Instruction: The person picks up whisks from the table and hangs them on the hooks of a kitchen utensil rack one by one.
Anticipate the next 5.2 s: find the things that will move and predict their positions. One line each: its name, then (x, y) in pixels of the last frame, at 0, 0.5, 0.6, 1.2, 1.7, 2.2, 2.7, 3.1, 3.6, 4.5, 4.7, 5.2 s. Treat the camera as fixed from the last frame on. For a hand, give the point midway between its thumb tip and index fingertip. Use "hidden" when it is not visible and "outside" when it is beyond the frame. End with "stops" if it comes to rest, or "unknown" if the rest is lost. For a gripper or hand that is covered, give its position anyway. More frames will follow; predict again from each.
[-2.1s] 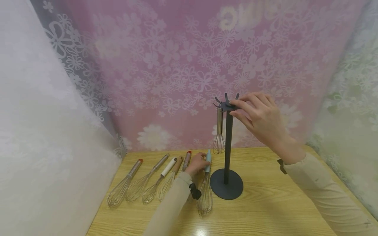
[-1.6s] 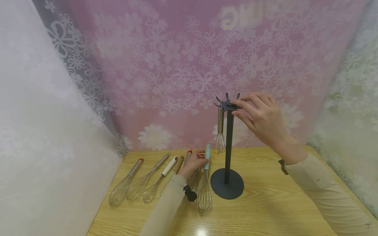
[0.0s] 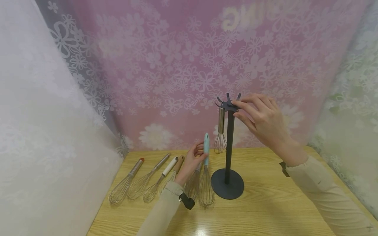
light blue handled whisk: (206, 168) (207, 165) (207, 164) (205, 160) (205, 156) (206, 153) (207, 148) (207, 144) (207, 139) (207, 131) (207, 130) (209, 132)
left hand: (209, 147) (210, 145) (210, 144) (208, 142) (208, 139) (209, 136) (211, 131) (211, 126) (212, 122) (212, 116) (212, 115) (217, 118)

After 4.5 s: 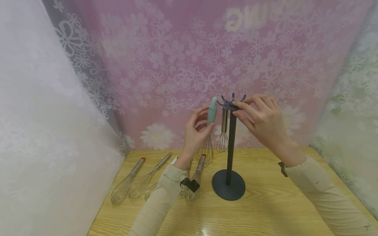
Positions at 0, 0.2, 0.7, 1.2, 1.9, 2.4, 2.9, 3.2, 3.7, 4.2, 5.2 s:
light blue handled whisk: (209, 131) (209, 130) (212, 132) (216, 135) (220, 135) stops
left hand: (215, 116) (215, 115) (219, 118) (222, 119) (223, 119) (220, 118) (214, 118) (209, 120) (204, 129) (203, 136) (205, 149)

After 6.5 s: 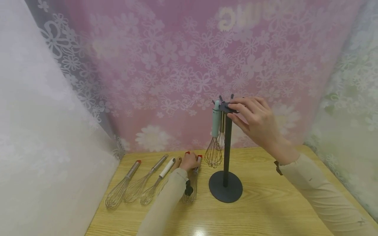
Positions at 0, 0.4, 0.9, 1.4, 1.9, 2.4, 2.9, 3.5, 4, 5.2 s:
steel whisk with red tip: (196, 178) (196, 178) (195, 177) (196, 173) (196, 170) (195, 167) (196, 164) (196, 160) (197, 159) (198, 151)
left hand: (202, 161) (201, 164) (202, 163) (203, 157) (203, 154) (203, 149) (203, 147) (203, 145) (202, 144) (204, 133)

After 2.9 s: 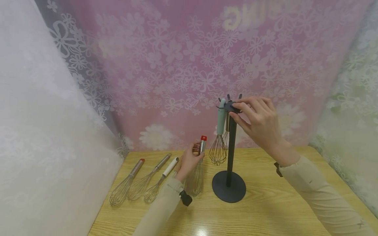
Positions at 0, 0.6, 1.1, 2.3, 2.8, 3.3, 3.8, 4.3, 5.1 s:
steel whisk with red tip: (200, 163) (200, 159) (201, 157) (203, 149) (205, 143) (206, 140) (209, 137) (208, 134) (213, 135)
left hand: (207, 147) (206, 145) (206, 144) (208, 133) (210, 127) (212, 124) (215, 121) (214, 117) (221, 120)

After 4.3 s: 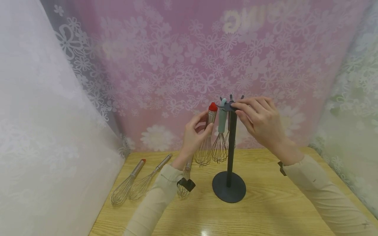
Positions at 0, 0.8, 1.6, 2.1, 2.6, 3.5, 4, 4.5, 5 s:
steel whisk with red tip: (208, 134) (213, 135) (219, 135) stops
left hand: (214, 118) (221, 120) (224, 120) (223, 121) (217, 121) (201, 128) (196, 131) (194, 137) (194, 142)

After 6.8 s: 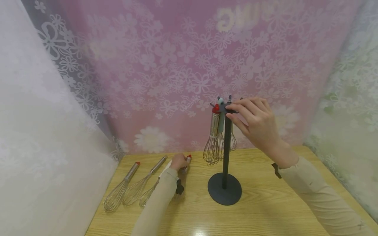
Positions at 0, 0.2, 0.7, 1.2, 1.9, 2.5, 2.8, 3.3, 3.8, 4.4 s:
smaller steel whisk with red tip: (185, 174) (185, 174) (185, 173) (185, 170) (186, 166) (187, 163) (188, 161) (189, 158) (189, 156) (186, 155)
left hand: (191, 165) (190, 165) (193, 160) (194, 156) (194, 152) (195, 147) (195, 146) (196, 145) (195, 141) (194, 140)

